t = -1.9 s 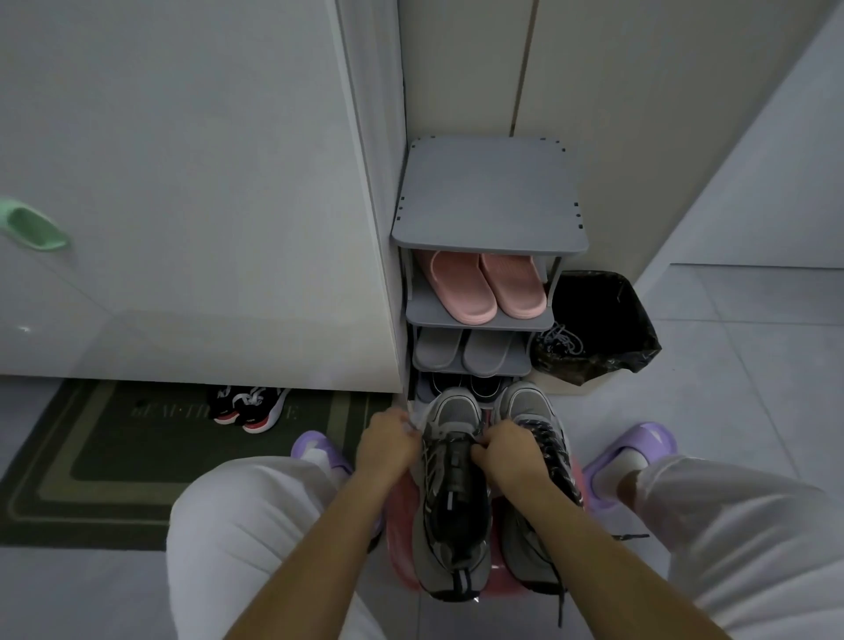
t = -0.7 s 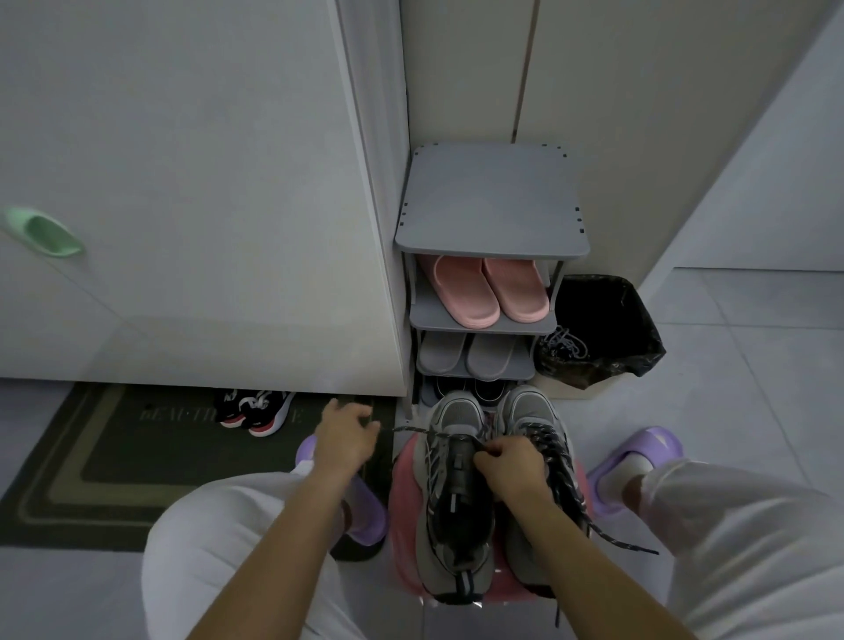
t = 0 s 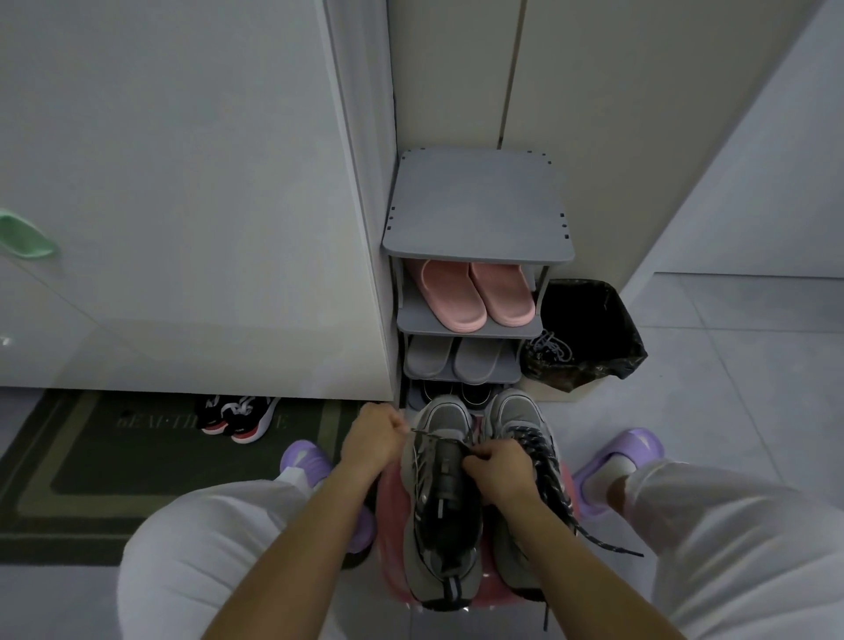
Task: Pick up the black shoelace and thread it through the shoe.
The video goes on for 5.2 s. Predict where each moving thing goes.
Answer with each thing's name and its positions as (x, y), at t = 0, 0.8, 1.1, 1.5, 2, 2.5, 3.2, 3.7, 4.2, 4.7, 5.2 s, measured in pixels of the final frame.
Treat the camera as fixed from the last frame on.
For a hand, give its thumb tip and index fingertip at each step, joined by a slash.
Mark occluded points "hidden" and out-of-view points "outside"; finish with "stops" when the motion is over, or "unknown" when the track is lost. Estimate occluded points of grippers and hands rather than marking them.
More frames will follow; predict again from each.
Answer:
black shoelace: (425, 434) (424, 440) (449, 435) (442, 440) (436, 440) (439, 363) (400, 348) (414, 431) (419, 413) (424, 425) (423, 430)
left hand: (400, 429)/(402, 445) (412, 424)/(412, 420) (442, 435)/(438, 438) (427, 435)/(414, 452) (428, 446)/(426, 448) (436, 372)/(433, 388) (399, 423)/(388, 449) (408, 405)/(417, 415) (410, 388)/(421, 395) (426, 415)/(426, 421) (425, 429)/(421, 433)
right hand: (469, 459)/(469, 466) (472, 433)/(474, 464) (462, 430)/(468, 447) (456, 446)/(468, 450) (446, 425)/(455, 433) (447, 365)/(462, 370) (422, 347)/(422, 334) (419, 458)/(427, 450) (433, 434)/(440, 442) (437, 432)/(439, 444) (440, 453)/(436, 450)

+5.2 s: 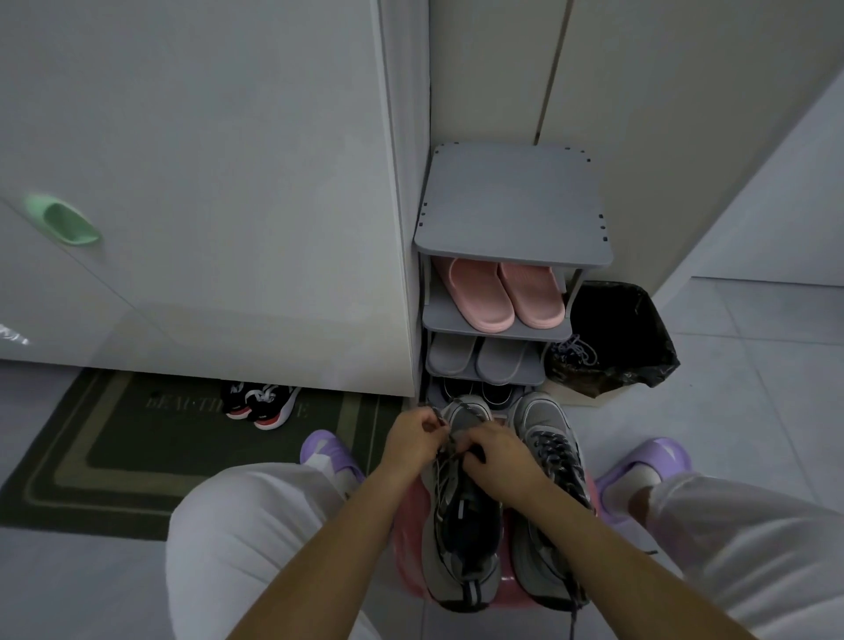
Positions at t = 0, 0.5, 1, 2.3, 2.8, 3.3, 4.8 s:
black shoelace: (447, 430) (453, 436) (452, 432) (489, 440) (471, 438) stops
left hand: (449, 428)/(445, 433) (455, 436)/(448, 444) (456, 434)/(455, 444) (457, 450)/(447, 434) stops
right hand: (463, 454)/(458, 451) (465, 441)/(466, 435) (464, 439)/(467, 435) (538, 427)/(545, 414) (492, 433)/(498, 423) (498, 434)/(505, 430) (490, 440)/(495, 447)

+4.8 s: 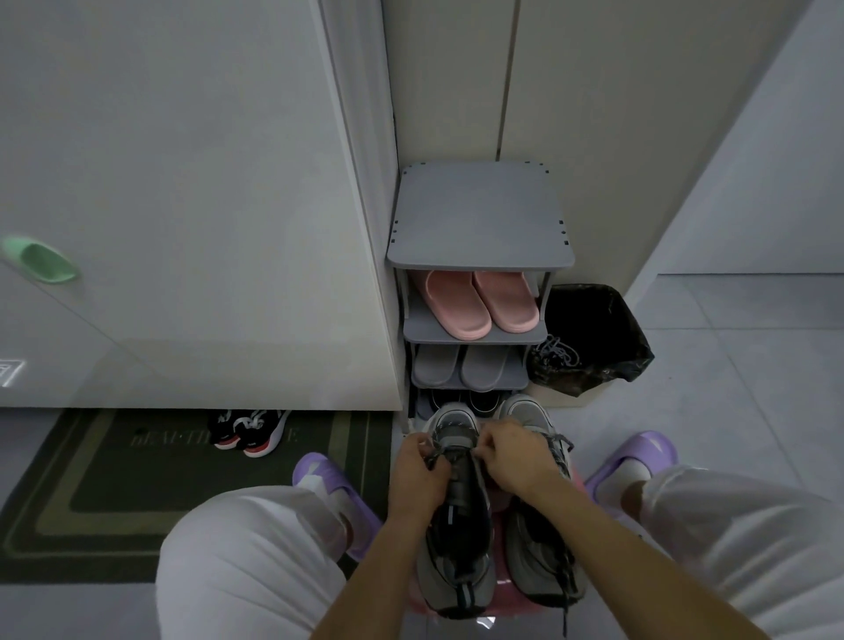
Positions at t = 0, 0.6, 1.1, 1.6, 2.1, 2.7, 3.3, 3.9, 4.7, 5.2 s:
black shoelace: (463, 445) (488, 448) (481, 451) (513, 416) (497, 413) (477, 447) (483, 451) (472, 450) (469, 449) (409, 456)
left hand: (445, 456)/(439, 445) (442, 457)/(433, 442) (416, 449)/(410, 465) (537, 455)/(532, 449) (462, 433)/(472, 449) (461, 453)/(442, 478) (477, 449)/(473, 456) (466, 459)/(470, 443) (461, 451)/(465, 455) (359, 463)/(367, 466)
right hand: (475, 444)/(481, 450) (537, 442)/(544, 453) (538, 442)/(559, 456) (508, 413)/(526, 421) (530, 396)/(537, 399) (524, 417)/(524, 395) (489, 447)/(484, 446) (487, 442)/(477, 443) (479, 478)/(483, 491) (474, 478)/(483, 499)

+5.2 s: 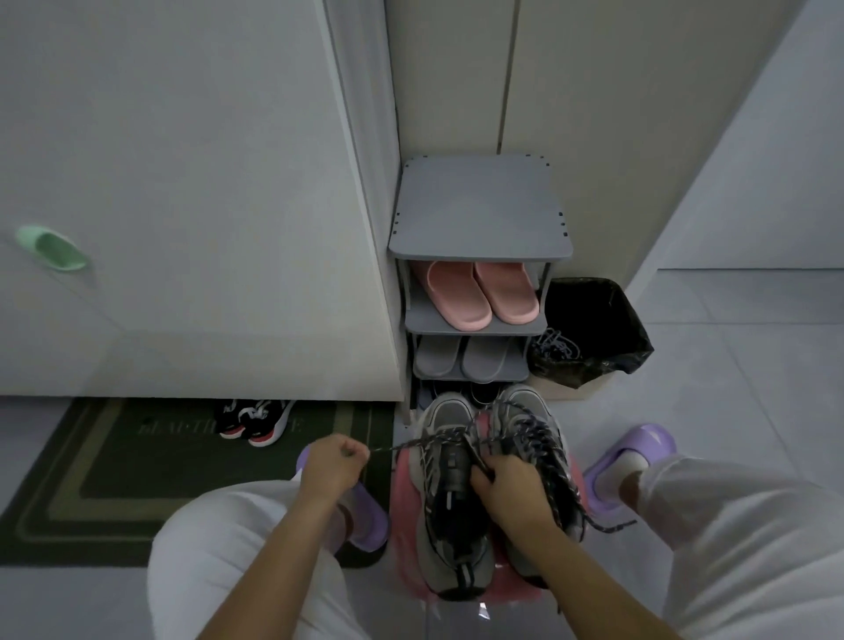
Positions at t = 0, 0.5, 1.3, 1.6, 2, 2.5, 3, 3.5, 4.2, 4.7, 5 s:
black shoelace: (409, 443) (461, 437) (430, 440) (465, 440) (450, 436) (411, 451) (442, 442) (443, 442) (432, 400) (431, 364) (433, 368)
left hand: (360, 449)/(368, 453) (461, 449)/(462, 441) (413, 446)/(419, 438) (459, 442)/(464, 435) (424, 443)/(433, 450) (370, 496)/(380, 499) (425, 451)/(422, 461) (425, 441)/(425, 434) (426, 368)/(428, 377) (397, 391)/(400, 397) (390, 415)/(388, 426)
right hand: (472, 464)/(481, 484) (480, 470)/(490, 499) (477, 474)/(487, 493) (464, 458)/(468, 477) (477, 454)/(479, 475) (473, 455)/(479, 467) (474, 456)/(469, 449) (463, 455)/(464, 453) (439, 408)/(453, 420) (461, 351)/(466, 365) (466, 343)/(472, 357)

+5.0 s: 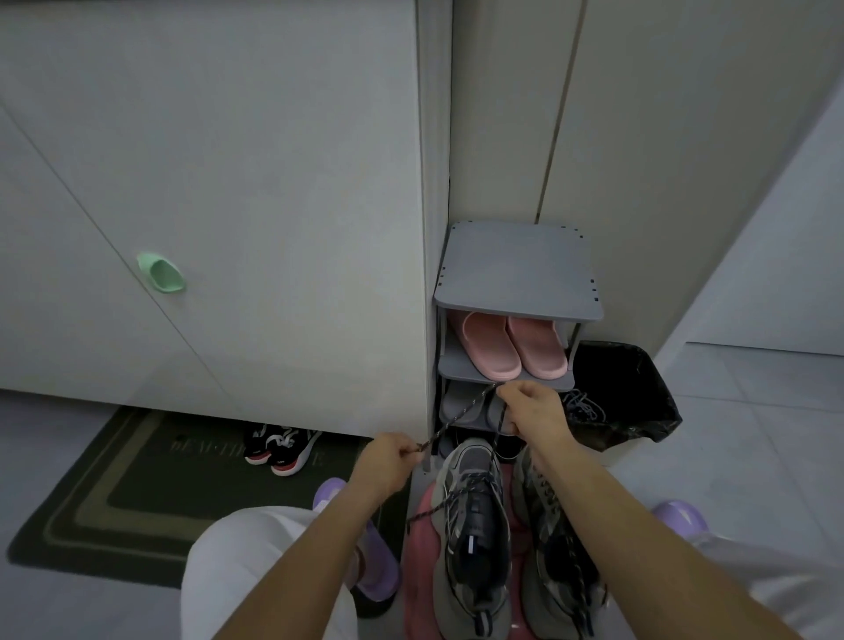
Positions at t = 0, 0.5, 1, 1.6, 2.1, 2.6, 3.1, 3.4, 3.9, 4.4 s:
black shoelace: (467, 410) (450, 463) (459, 474) (459, 480) (456, 481) (484, 479) (506, 486) (463, 485) (492, 482) (480, 485)
left hand: (421, 451)/(418, 463) (438, 483)/(433, 483) (452, 471)/(445, 473) (452, 475)/(446, 478) (481, 495)/(456, 465) (465, 499)/(472, 457) (470, 502)/(459, 454) (471, 506)/(468, 460) (467, 499)/(454, 454) (466, 500)/(455, 454)
right hand: (500, 389)/(506, 402) (478, 458)/(481, 471) (472, 490)/(475, 495) (472, 484)/(464, 479) (474, 493)/(468, 490) (516, 480)/(509, 483) (561, 473)/(573, 459) (480, 480)/(476, 477) (525, 464)/(527, 466) (502, 473)/(504, 467)

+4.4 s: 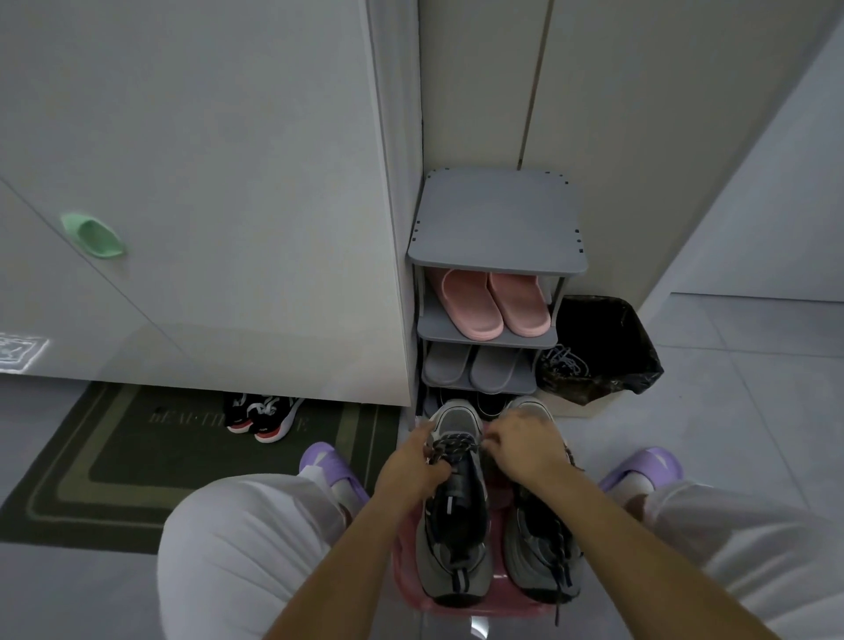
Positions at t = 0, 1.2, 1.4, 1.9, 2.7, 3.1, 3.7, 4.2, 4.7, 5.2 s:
black shoelace: (460, 446) (508, 422) (512, 404) (504, 417) (480, 448) (475, 447) (472, 444) (467, 444) (415, 462) (469, 442)
left hand: (446, 462)/(435, 417) (460, 443)/(458, 450) (552, 444)/(541, 443) (465, 451)/(473, 462) (480, 458)/(470, 457) (482, 470)/(476, 455) (464, 457)/(468, 453) (454, 449)/(462, 458) (376, 488)/(382, 501) (461, 455)/(464, 453)
right hand: (482, 434)/(484, 428) (530, 399)/(565, 410) (505, 401)/(519, 404) (526, 404)/(534, 405) (486, 442)/(479, 436) (491, 449)/(484, 445) (478, 457)/(487, 451) (482, 477)/(488, 496) (480, 478)/(490, 500) (480, 481)/(484, 491)

